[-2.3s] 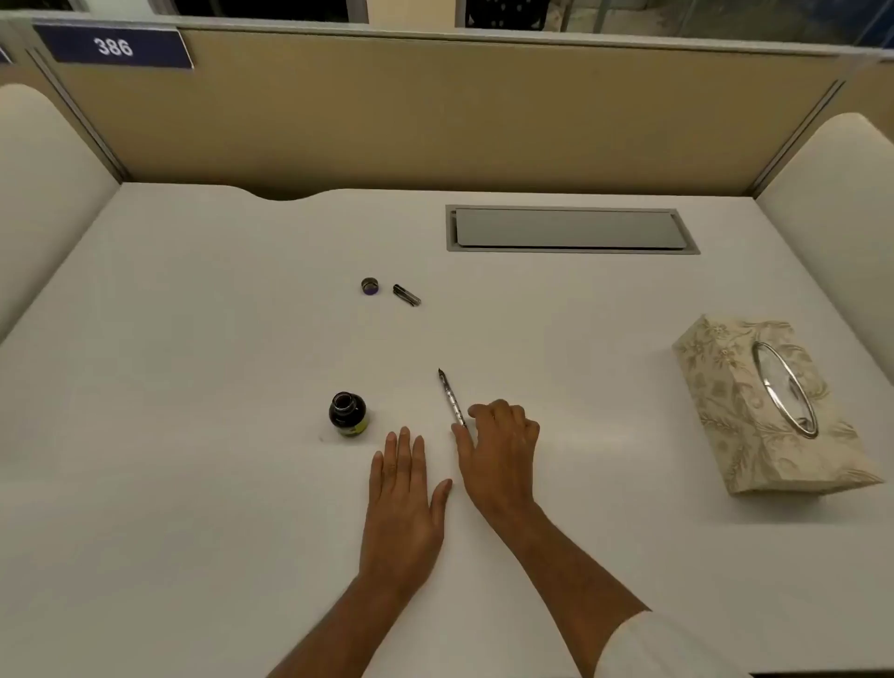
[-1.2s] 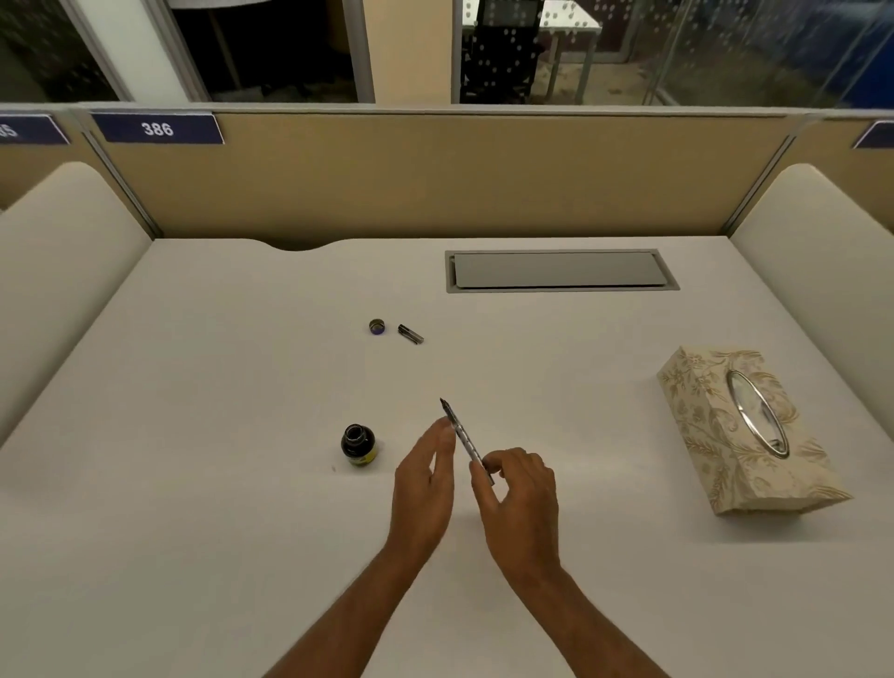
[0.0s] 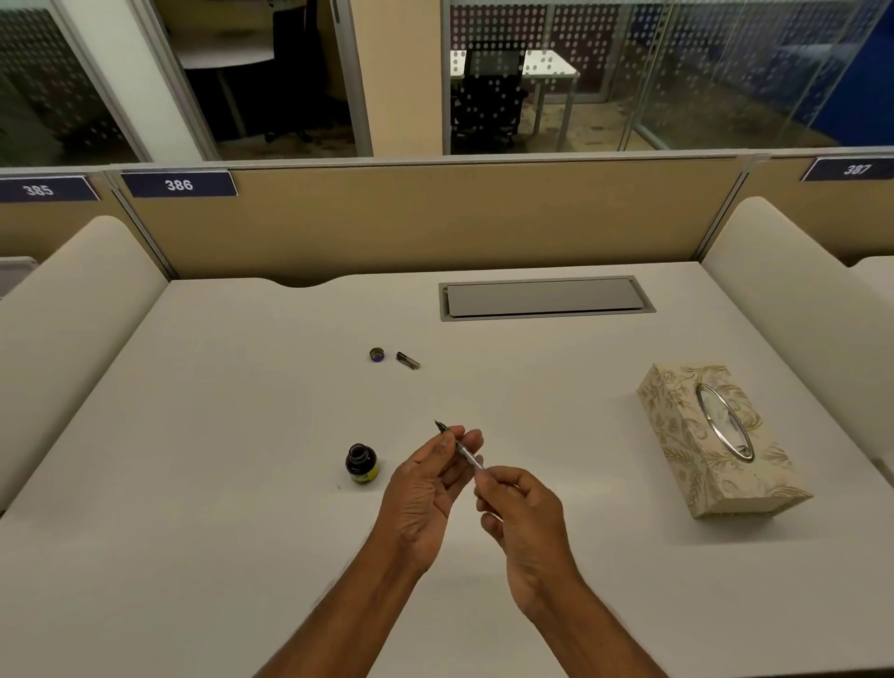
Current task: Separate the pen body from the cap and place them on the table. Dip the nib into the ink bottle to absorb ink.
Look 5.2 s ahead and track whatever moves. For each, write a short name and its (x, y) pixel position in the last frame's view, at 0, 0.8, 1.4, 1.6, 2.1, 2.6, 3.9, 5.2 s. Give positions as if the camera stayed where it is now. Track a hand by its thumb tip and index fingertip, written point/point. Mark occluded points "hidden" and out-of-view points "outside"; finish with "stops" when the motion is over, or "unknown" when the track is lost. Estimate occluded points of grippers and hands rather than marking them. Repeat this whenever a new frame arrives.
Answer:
fountain pen nib section with red-ended converter: (451, 436) (454, 441) (454, 440) (453, 441) (453, 442) (447, 441) (432, 452) (423, 461)
silver pen barrel: (474, 461) (482, 481) (479, 477) (485, 481) (483, 483) (481, 475) (484, 456) (477, 458)
left hand: (450, 442)/(464, 433) (448, 441)/(464, 434) (446, 440)/(461, 431) (446, 440)/(461, 431) (446, 441)/(461, 432) (431, 428)/(445, 420) (414, 435)/(427, 428) (405, 444)/(419, 437)
right hand: (482, 470)/(475, 481) (478, 466)/(469, 476) (483, 483)/(483, 479) (487, 472)/(481, 476) (480, 475)/(477, 480) (492, 489)/(485, 483) (478, 463)/(487, 458) (468, 460)/(488, 448)

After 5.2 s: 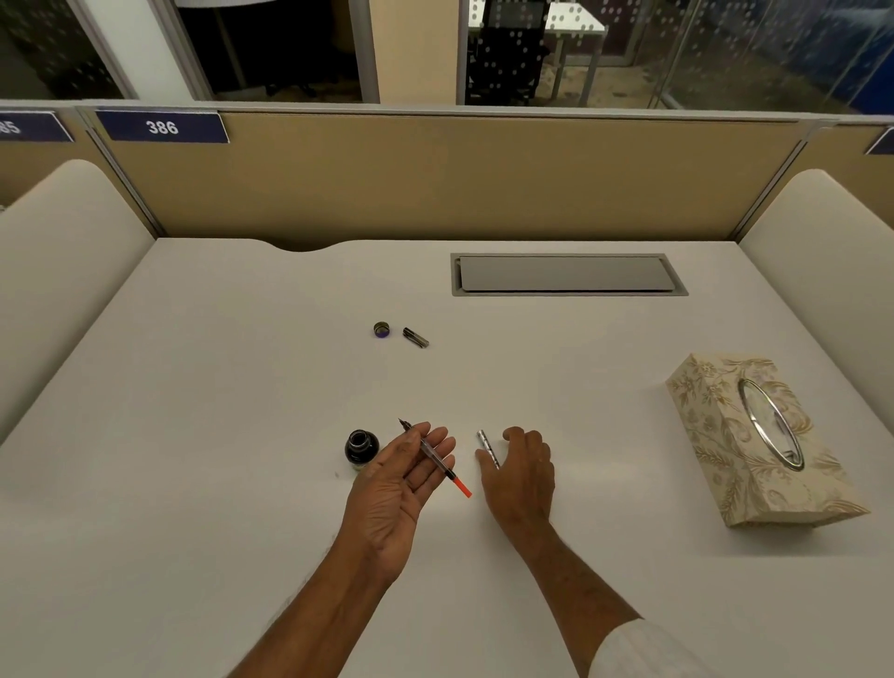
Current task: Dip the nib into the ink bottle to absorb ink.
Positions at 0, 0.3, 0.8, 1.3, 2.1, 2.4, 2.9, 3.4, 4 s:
fountain pen nib section with red-ended converter: (434, 457) (434, 460) (431, 461) (405, 463) (376, 447) (375, 442) (368, 435) (361, 432) (356, 431)
left hand: (414, 437)/(430, 429) (416, 441)/(430, 432) (412, 442)/(426, 432) (385, 450)/(401, 439) (371, 446)/(391, 439) (369, 441)/(388, 432) (367, 435)/(385, 430) (365, 433)/(380, 426) (362, 428)/(379, 422)
right hand: (480, 451)/(503, 439) (480, 452)/(503, 439) (497, 448)/(496, 459) (440, 483)/(438, 508) (398, 460)/(394, 463) (395, 455)/(392, 455) (390, 440)/(384, 433) (378, 433)/(374, 427) (371, 427)/(366, 425)

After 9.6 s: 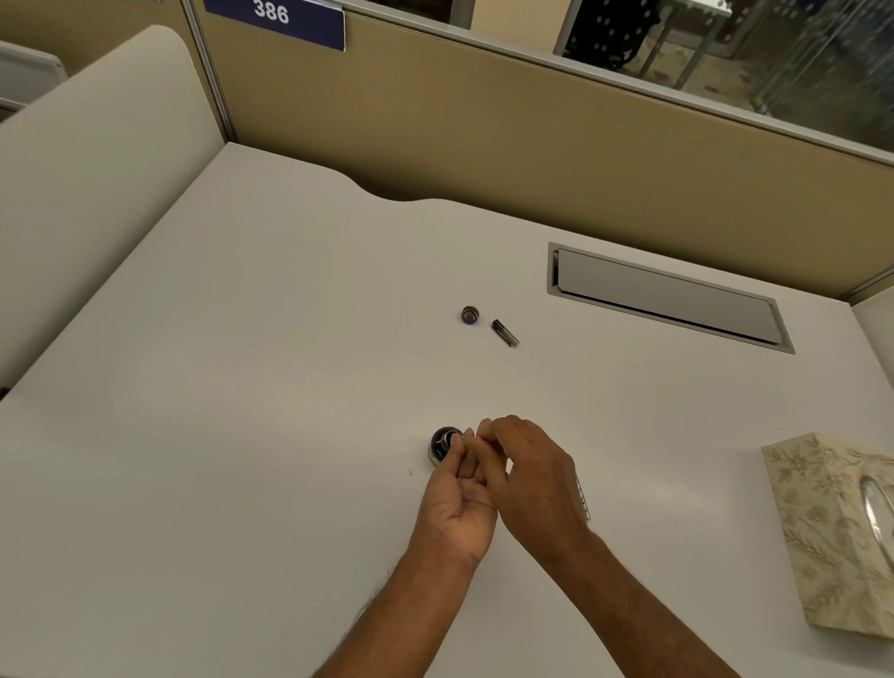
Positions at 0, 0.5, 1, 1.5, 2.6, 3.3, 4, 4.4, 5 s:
right hand: (478, 438)/(482, 447) (480, 444)/(479, 441) (486, 442)/(485, 450) (475, 440)/(478, 437) (474, 440)/(478, 440) (479, 437)/(480, 445) (478, 438)/(483, 450) (485, 441)/(488, 449) (509, 454)/(503, 454)

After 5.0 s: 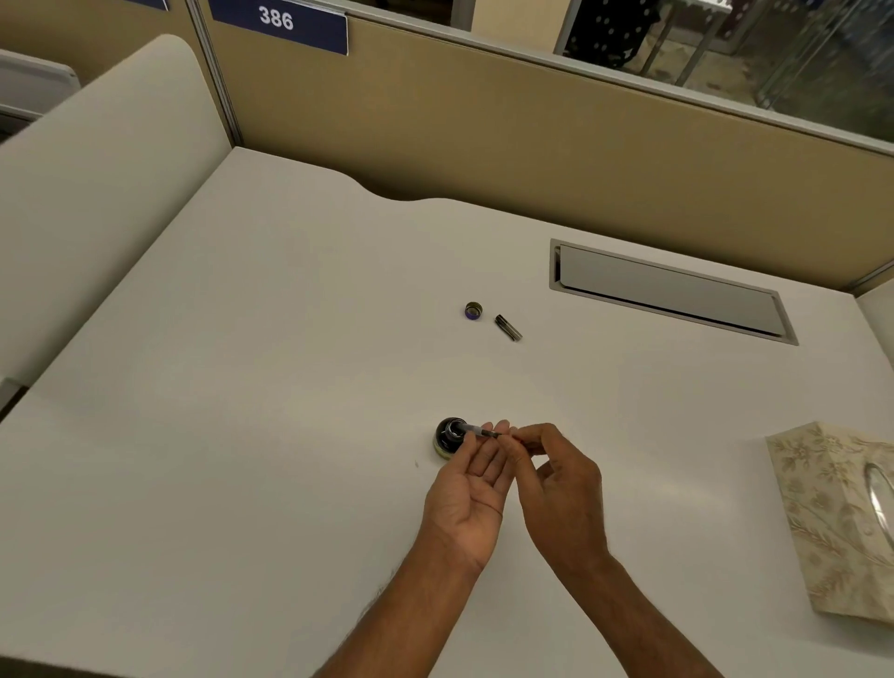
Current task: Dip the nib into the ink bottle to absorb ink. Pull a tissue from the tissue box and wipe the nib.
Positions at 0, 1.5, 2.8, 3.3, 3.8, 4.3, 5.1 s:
fountain pen nib section with red-ended converter: (483, 432) (587, 438) (760, 562) (825, 570) (841, 568) (825, 582) (826, 595)
left hand: (478, 440)/(497, 435) (576, 442)/(586, 423) (763, 551)/(767, 529) (829, 558)/(825, 543) (839, 555)/(841, 543) (823, 571)/(827, 559) (820, 582)/(830, 573)
right hand: (513, 442)/(507, 441) (623, 481)/(622, 488) outside outside (893, 511)/(892, 517) outside/(892, 525) outside

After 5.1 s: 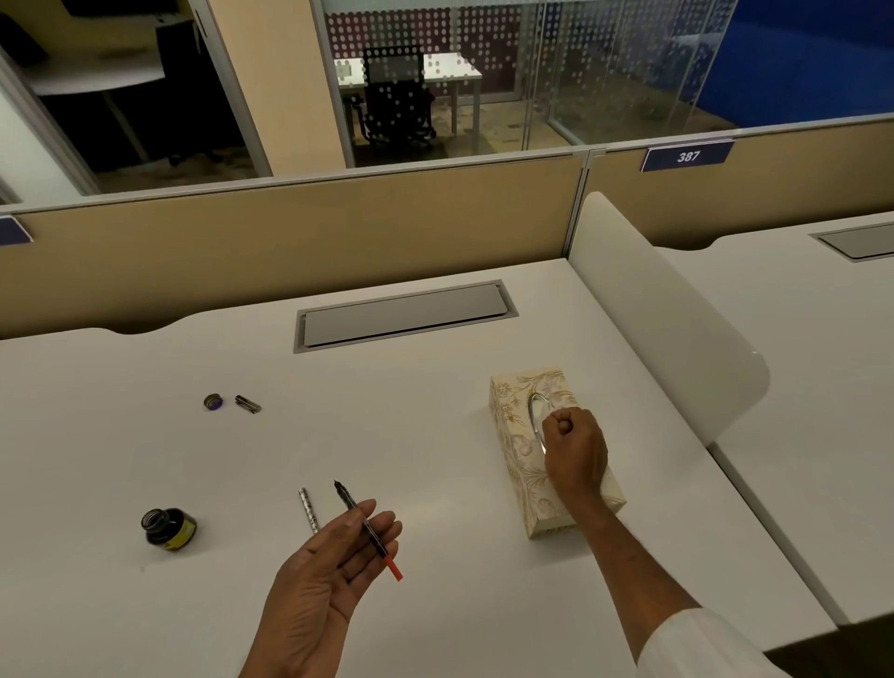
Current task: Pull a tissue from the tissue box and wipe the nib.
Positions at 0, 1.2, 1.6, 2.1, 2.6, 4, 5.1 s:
fountain pen nib section with red-ended converter: (369, 531) (374, 531) (387, 531) (310, 566) (190, 625) outside outside
white tissue: hidden (550, 420) (530, 401) (350, 477) (213, 538) (218, 587) (227, 647)
left hand: (357, 523)/(377, 511) (366, 521)/(383, 512) (378, 519)/(397, 508) (297, 538)/(335, 524) (171, 598)/(229, 578) (145, 668)/(209, 668) outside/(264, 676)
right hand: (554, 425)/(553, 433) (560, 404)/(571, 400) (536, 393)/(558, 374) (353, 489)/(351, 473) (219, 536)/(222, 526) (212, 563)/(165, 568) (235, 615)/(213, 603)

